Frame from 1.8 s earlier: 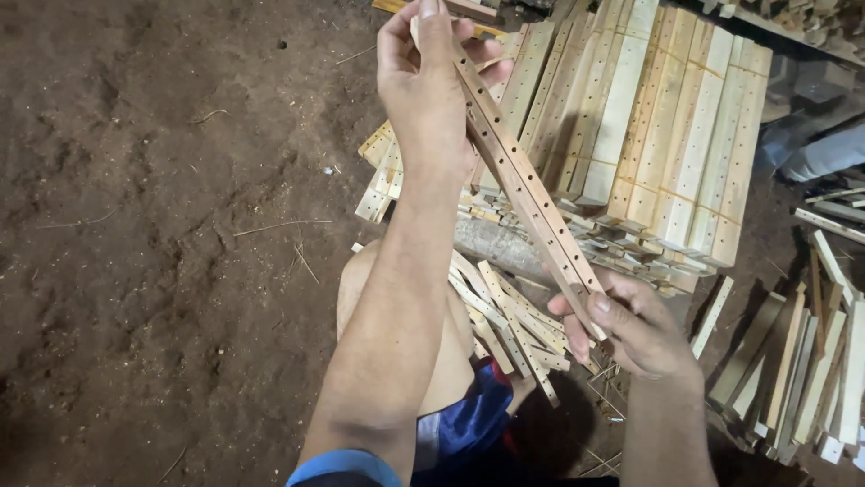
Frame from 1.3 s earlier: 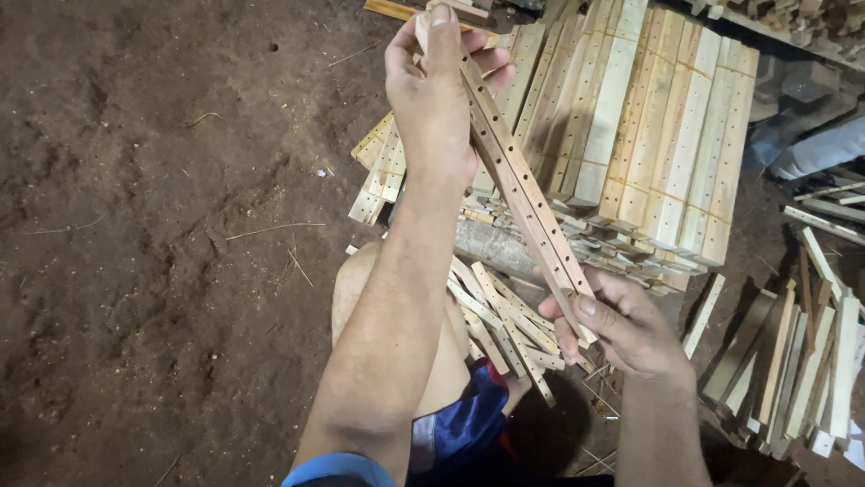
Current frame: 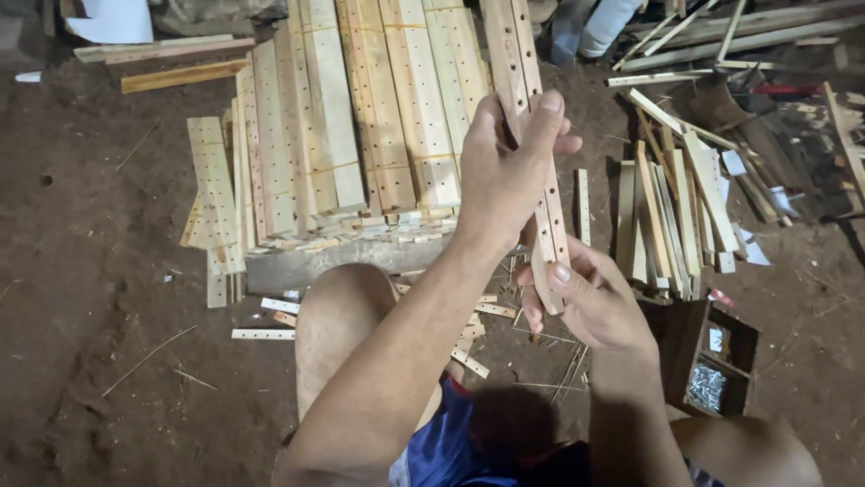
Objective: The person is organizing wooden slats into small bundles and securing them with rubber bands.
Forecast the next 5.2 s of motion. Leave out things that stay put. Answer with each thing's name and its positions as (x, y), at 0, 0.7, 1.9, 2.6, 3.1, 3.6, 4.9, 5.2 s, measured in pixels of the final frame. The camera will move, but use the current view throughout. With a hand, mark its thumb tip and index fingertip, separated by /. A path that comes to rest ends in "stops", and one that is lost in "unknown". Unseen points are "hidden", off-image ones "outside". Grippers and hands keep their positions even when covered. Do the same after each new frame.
bundle of drilled wooden slats: (527, 142) (466, 127) (571, 178) (570, 188) (561, 196) (583, 194) stops
pale slat with a row of holes: (582, 206) (582, 206) (582, 206) (562, 213) (606, 170) (590, 171) hidden hidden
orange wooden slat: (653, 210) (653, 210) (653, 210) (653, 210) (653, 210) (653, 210) (604, 187) (604, 195)
left hand: (555, 105)/(541, 99) (485, 89)/(478, 93) (597, 137)/(584, 152) (599, 174)/(577, 188) (596, 180)/(560, 191) (611, 166)/(602, 198) (600, 181)/(574, 185) (606, 185)/(581, 190)
right hand: (555, 270)/(527, 251) (517, 253)/(497, 269) (592, 268)/(553, 267) (564, 268)/(577, 271) (597, 237)/(597, 222) (570, 248)/(591, 227) (586, 300)/(589, 255) (574, 310)/(594, 255)

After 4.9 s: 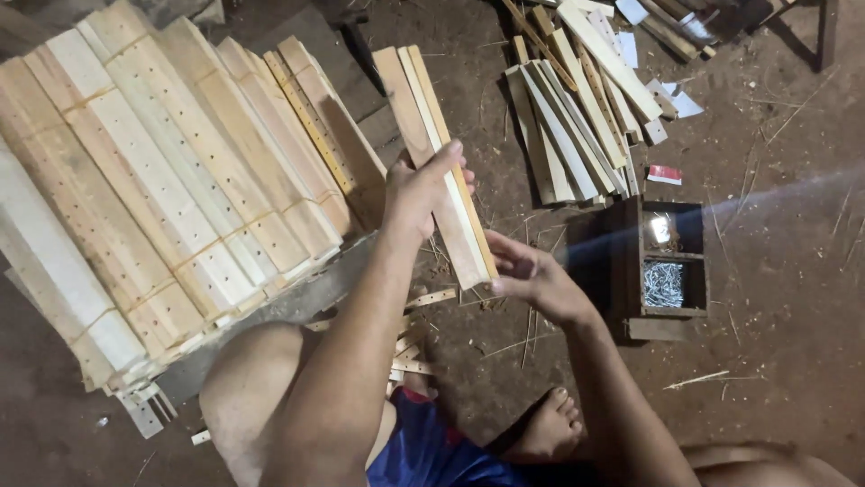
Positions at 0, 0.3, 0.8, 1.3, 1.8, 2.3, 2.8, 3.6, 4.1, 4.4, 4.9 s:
bundle of drilled wooden slats: (435, 169) (437, 178) (440, 180) (445, 191) (499, 235) (516, 248) (511, 255) (519, 266) (516, 272) (518, 277) (527, 296)
rubber band: hidden hidden hidden hidden (577, 235) (556, 250) (550, 267) (559, 266) (565, 251) (563, 257) (599, 221)
left hand: (453, 148)/(438, 155) (458, 153)/(445, 161) (464, 163)/(456, 161) (468, 166)/(452, 167) (530, 225)/(501, 218) (542, 258)/(525, 237) (528, 269)/(518, 247) (552, 275)/(541, 252) (548, 267)/(541, 252) (556, 274)/(545, 266) (538, 338)/(545, 313)
right hand: (482, 294)/(479, 232) (474, 308)/(477, 238) (448, 309)/(442, 297) (557, 292)/(567, 281) (575, 244)/(574, 242) (576, 250)/(564, 247) (598, 248)/(582, 253) (578, 247)/(566, 252) (569, 247)/(565, 250) (571, 243)/(564, 257) (635, 222)/(593, 211)

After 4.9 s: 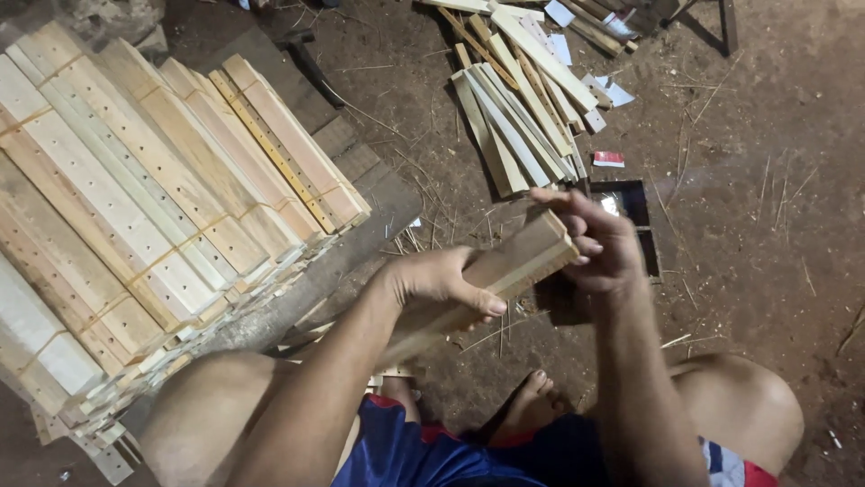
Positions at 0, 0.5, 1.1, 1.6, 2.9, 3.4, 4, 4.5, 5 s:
bundle of drilled wooden slats: (487, 277) (469, 238) (500, 221) (437, 193) (424, 230) (438, 244) (437, 244) (473, 252) (498, 249)
rubber band: (543, 200) (537, 217) (536, 203) (429, 152) (423, 327) (419, 330) (411, 330) (441, 344) hidden
rubber band: hidden hidden hidden hidden hidden hidden hidden (512, 221) (583, 173)
left hand: (500, 314)/(506, 292) (490, 195)/(499, 209) (476, 236)/(477, 253) (465, 168)/(455, 197) (450, 200)/(436, 217) (464, 218)/(443, 229) (465, 219)/(439, 224) (501, 230)/(492, 223) (518, 275)/(505, 258)
right hand: (575, 196)/(537, 191) (568, 205)/(564, 216) (484, 222)/(484, 220) (479, 234)/(509, 181) (534, 271)/(541, 264) (532, 277)/(530, 274) (529, 281)/(532, 275) (507, 217)/(512, 220) (628, 142)/(581, 147)

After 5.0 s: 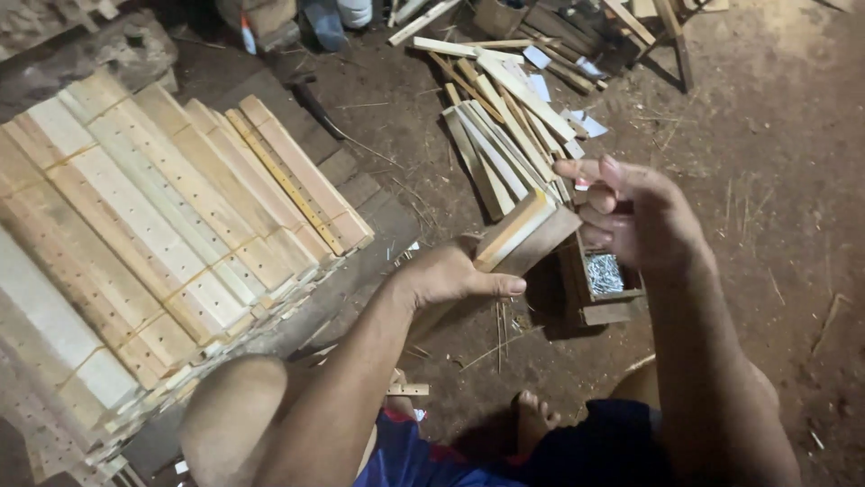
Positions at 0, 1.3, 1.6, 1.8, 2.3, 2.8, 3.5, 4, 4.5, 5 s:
bundle of drilled wooden slats: (493, 264) (429, 213) (384, 205) (357, 210) (305, 162) (277, 168) stops
rubber band: (568, 192) (413, 174) hidden hidden hidden hidden hidden hidden hidden hidden
white wooden slat: hidden hidden hidden (491, 162) (491, 162) (491, 162) (491, 162) (488, 158) (434, 189) (437, 199)
left hand: (514, 285)/(501, 271) (448, 180)/(442, 204) (368, 154)/(386, 170) (298, 143)/(309, 154) (332, 186)/(309, 170) (329, 173)/(318, 166) (444, 152)/(438, 164) (450, 173)/(444, 180) (429, 164)/(406, 174) (409, 152)/(403, 154)
right hand: (605, 163)/(564, 169) (494, 206)/(517, 144) (396, 311)/(420, 244) (382, 328)/(412, 241) (338, 200)/(343, 195) (327, 169)/(325, 161) (507, 212)/(516, 206) (486, 223)/(491, 227) (442, 282)/(450, 279) (513, 204)/(525, 205)

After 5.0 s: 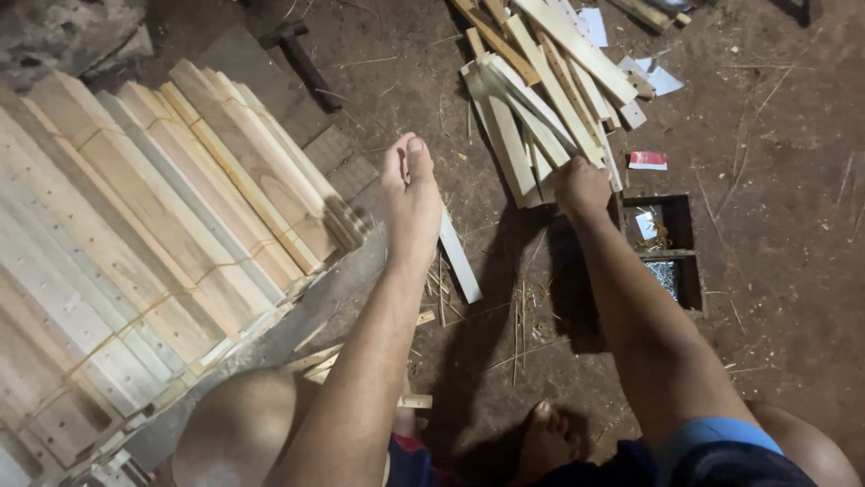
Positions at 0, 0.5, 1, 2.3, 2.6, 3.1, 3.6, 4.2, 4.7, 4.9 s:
pale yellowish wooden slat: (534, 124) (461, 202) (459, 219) stops
narrow cream wooden slat: hidden hidden (540, 69) (454, 174) (454, 174) (454, 174) hidden hidden hidden hidden
whitish drilled wooden slat: hidden (529, 108) (529, 108) (522, 117) (459, 183) (467, 196) stops
cream wooden slat: hidden hidden hidden hidden (534, 138) (535, 127) (477, 182) (489, 197) stops
wide pale wooden slat: (581, 49) (581, 49) (581, 49) (581, 49) (581, 49) (581, 49) (581, 49) (565, 30) (557, 39) (560, 45)
left hand: (416, 143)/(413, 136) (409, 148)/(411, 140) (404, 141)/(408, 139) (418, 146)/(418, 146) (424, 140)/(425, 141) (426, 143)/(423, 146) (431, 143)/(435, 143) (429, 144)/(430, 151) (443, 147)/(440, 157) (445, 145)/(443, 154)
right hand: (554, 175)/(569, 176) (474, 275)/(477, 267) (565, 142)/(586, 138) (553, 172)/(562, 176) (493, 233)/(494, 225) (530, 190)/(549, 182) (481, 250)/(506, 257) (578, 89)/(624, 67) (576, 116)/(590, 113) (571, 127)/(590, 138)

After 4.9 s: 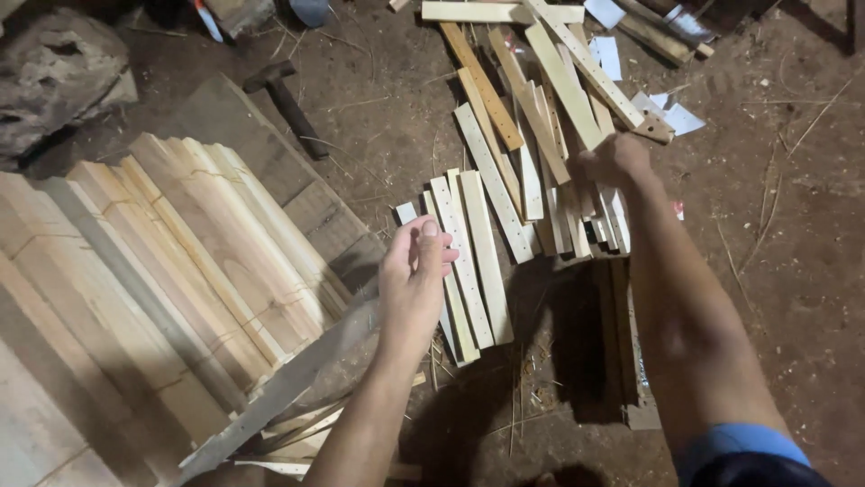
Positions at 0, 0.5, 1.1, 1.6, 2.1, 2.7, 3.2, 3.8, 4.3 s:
wide pale wooden slat: (565, 85) (455, 225) (427, 274) (427, 274) hidden hidden hidden hidden hidden
handful of wooden slats: hidden (544, 153) (545, 151) (552, 180) (462, 249) (450, 246) (450, 246) (450, 246) hidden
long drilled wooden slat: (585, 62) (585, 62) (585, 62) (585, 62) (585, 62) (585, 62) (576, 59) (544, 79) (544, 79)
handful of thin wooden slats: hidden hidden hidden hidden (583, 158) (583, 158) (583, 158) (533, 153) (436, 211)
right hand: (578, 162)/(598, 172) (474, 291)/(481, 287) (536, 209)/(587, 184) (547, 216)/(561, 222) (446, 323)/(478, 304) (572, 154)/(599, 138) (630, 148)/(601, 153) (539, 194)/(562, 196) (443, 278)/(454, 282)

